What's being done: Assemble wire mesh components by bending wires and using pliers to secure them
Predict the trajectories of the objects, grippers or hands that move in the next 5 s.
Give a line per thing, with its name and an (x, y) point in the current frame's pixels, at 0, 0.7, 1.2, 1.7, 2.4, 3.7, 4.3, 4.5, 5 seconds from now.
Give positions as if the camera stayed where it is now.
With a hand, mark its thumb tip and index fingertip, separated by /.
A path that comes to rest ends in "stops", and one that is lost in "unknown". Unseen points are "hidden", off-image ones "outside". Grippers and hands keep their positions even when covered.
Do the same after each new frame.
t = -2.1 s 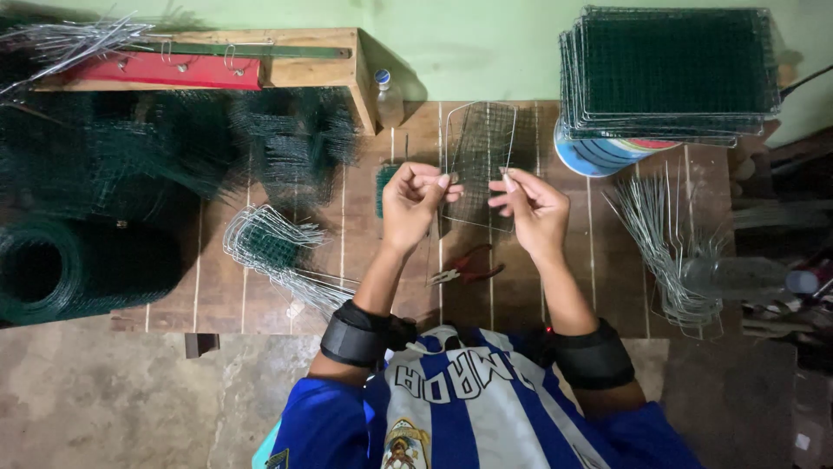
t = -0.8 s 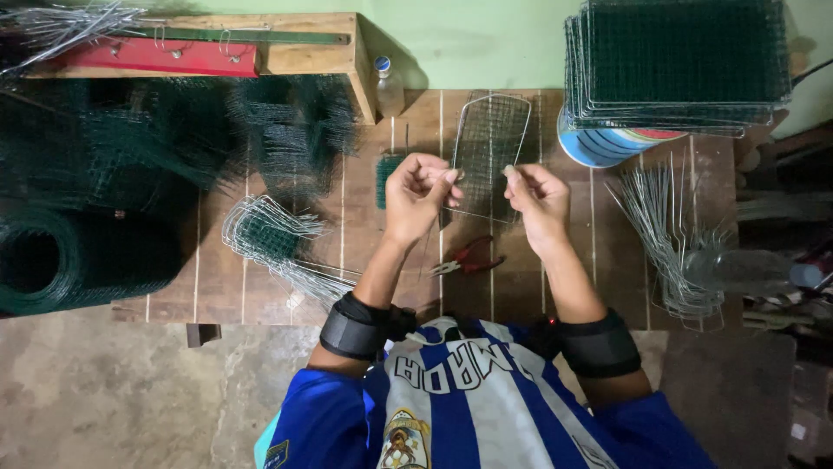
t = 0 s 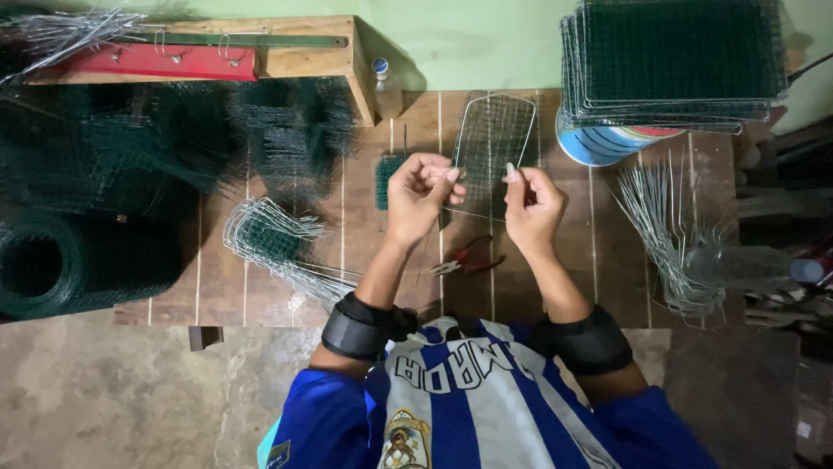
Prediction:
right hand: (511, 170)/(508, 179) (519, 169)/(514, 176) (516, 171)/(509, 180) (513, 173)/(506, 183) (514, 172)/(507, 182) (512, 178)/(506, 185) (509, 184)/(503, 187) stops

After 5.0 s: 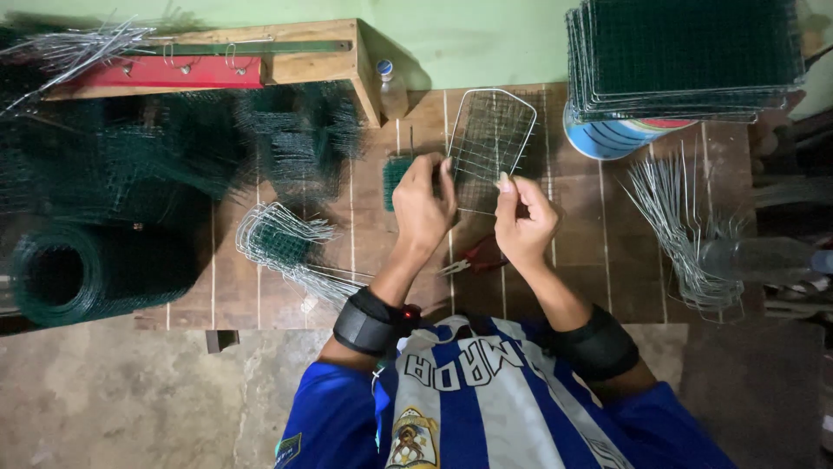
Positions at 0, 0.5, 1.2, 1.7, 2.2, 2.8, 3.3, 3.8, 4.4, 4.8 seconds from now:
bent wire frame with small mesh piece: (488, 137) (495, 137) (493, 140) (474, 152) (482, 154) (496, 144) (483, 145) (478, 149) (471, 147) (465, 146)
left hand: (446, 163)/(440, 160) (451, 161)/(447, 161) (451, 163)/(439, 156) (442, 153)/(448, 147) (450, 154)/(450, 148) (504, 196)/(480, 196) (502, 183)/(509, 165) (494, 181)/(497, 184) (496, 180)/(498, 176) (492, 179)/(493, 175)
right hand: (504, 181)/(499, 184) (510, 174)/(504, 180) (512, 176)/(509, 182) (501, 182)/(498, 190) (537, 156)/(514, 162) (540, 153)/(542, 158) (527, 159)/(522, 162) (529, 153)/(519, 161) (521, 157)/(513, 161) (529, 170)/(511, 165)

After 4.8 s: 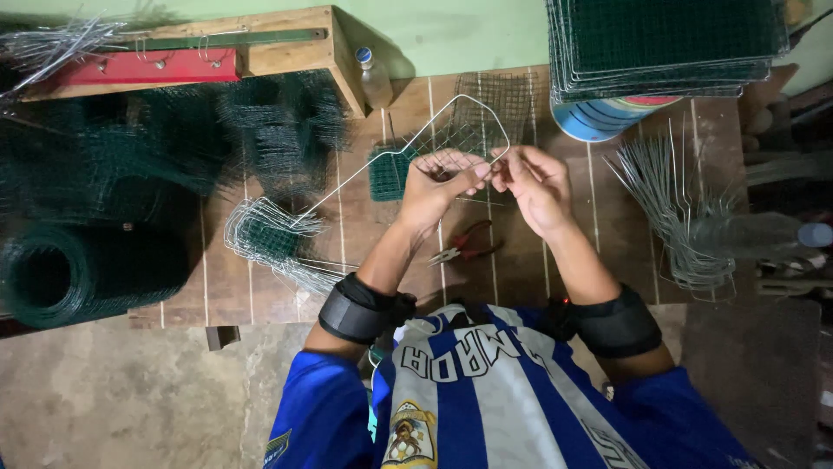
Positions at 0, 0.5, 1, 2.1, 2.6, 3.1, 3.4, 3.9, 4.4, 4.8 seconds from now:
bent wire frame with small mesh piece: (453, 138) (457, 141) (455, 150) (465, 165) (470, 183) stops
left hand: (482, 171)/(483, 166) (490, 175)/(489, 171) (489, 175)/(487, 172) (448, 150)/(461, 152) (471, 169)/(471, 172) (473, 174)/(474, 176) (478, 177)/(477, 180) (477, 177)/(475, 183) (475, 176)/(475, 181) (470, 176)/(472, 168)
right hand: (519, 160)/(501, 156) (509, 163)/(504, 156) (505, 153)/(499, 160) (507, 167)/(505, 179) (504, 157)/(499, 162) (494, 176)/(489, 165) (499, 174)/(498, 173) (493, 187)/(494, 183) (496, 175)/(493, 178) (498, 166)/(503, 172)

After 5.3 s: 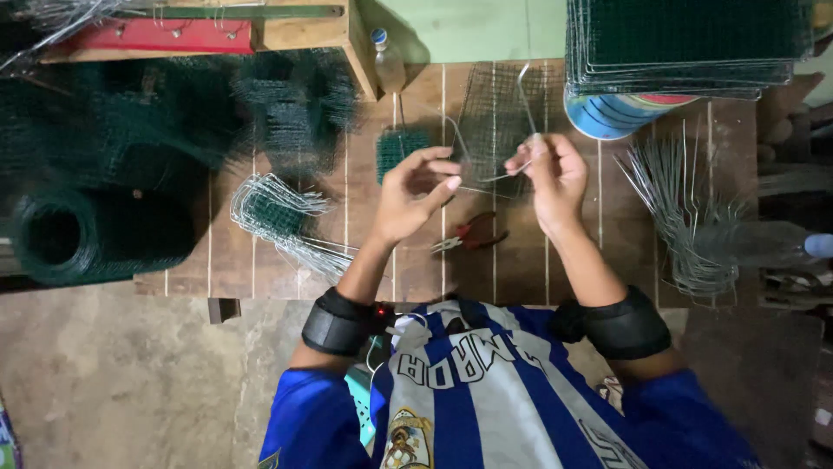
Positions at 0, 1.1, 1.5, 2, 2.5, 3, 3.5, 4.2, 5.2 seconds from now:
bent wire frame with small mesh piece: (495, 141) (463, 167) (463, 168) (421, 138) (413, 130) (413, 128) stops
red-handled needle-nose pliers: (469, 237) (469, 237) (469, 237) (477, 242) (481, 247) (480, 202) (471, 197) (469, 202) (475, 207)
left hand: (456, 184)/(449, 153) (439, 205)/(455, 167) (449, 214)/(459, 167) (424, 195)/(405, 134) (425, 192)/(391, 124) (427, 191)/(390, 122) (428, 179)/(392, 115) stops
right hand: (537, 142)/(529, 144) (504, 142)/(499, 141) (514, 133)/(507, 136) (488, 263)/(482, 237) (489, 259)/(488, 240) (483, 221)/(498, 218) (473, 216)/(479, 207) (472, 220)/(482, 214) (479, 231)/(482, 227)

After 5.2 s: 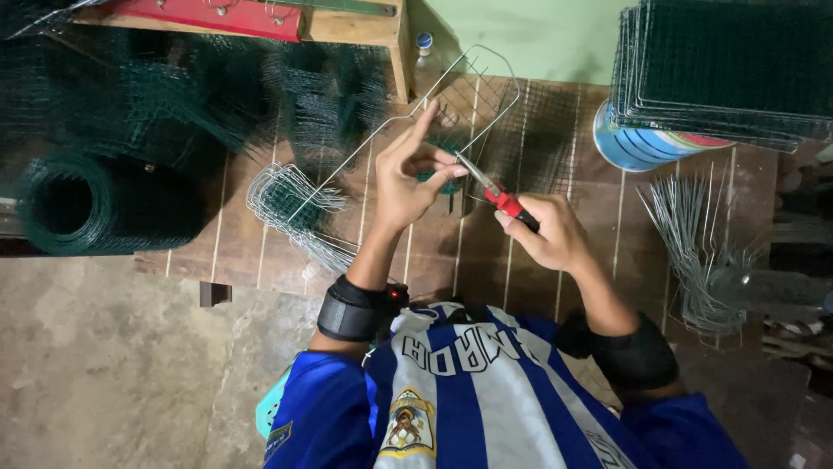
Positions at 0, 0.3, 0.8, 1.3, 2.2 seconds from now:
bent wire frame with small mesh piece: (456, 104) (456, 109) (460, 114) (472, 120) (472, 127)
left hand: (461, 169)/(436, 101) (464, 171)/(440, 104) (463, 173)/(447, 111) (466, 176)/(457, 116) (466, 183)/(463, 122)
right hand: (502, 221)/(505, 218) (502, 220)/(513, 219) (505, 222)/(514, 224) (504, 224)/(513, 228) (509, 231)/(519, 231)

